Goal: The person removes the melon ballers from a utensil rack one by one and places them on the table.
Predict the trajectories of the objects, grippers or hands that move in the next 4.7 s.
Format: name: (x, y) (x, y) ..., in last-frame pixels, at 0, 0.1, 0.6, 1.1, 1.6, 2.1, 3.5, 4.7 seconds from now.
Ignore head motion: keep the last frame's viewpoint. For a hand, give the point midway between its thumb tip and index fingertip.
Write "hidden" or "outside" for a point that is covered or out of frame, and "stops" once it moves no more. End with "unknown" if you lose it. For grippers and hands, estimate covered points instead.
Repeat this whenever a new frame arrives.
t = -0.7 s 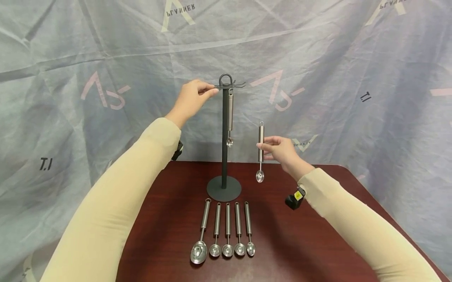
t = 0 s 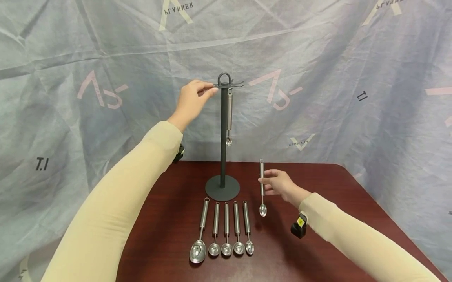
steel melon baller with oval scoop: (262, 187) (262, 192) (260, 209) (258, 222) (256, 225) stops
right hand: (263, 177) (263, 181) (261, 198) (258, 213) (257, 216) (257, 216) (260, 178) (242, 121)

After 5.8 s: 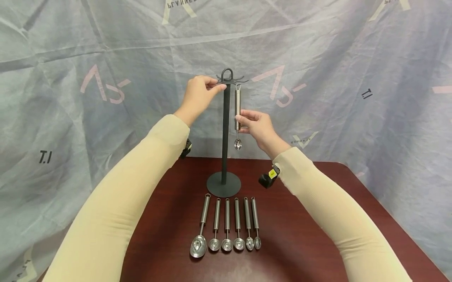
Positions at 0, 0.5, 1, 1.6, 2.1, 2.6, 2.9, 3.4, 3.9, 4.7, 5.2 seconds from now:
small steel melon baller: (238, 118) (243, 122) (253, 133) (255, 165) (262, 184) (266, 194) (268, 200) (266, 216) (266, 220) stops
right hand: (240, 114) (245, 118) (255, 129) (257, 161) (264, 179) (268, 189) (270, 195) (268, 210) (268, 216) stops

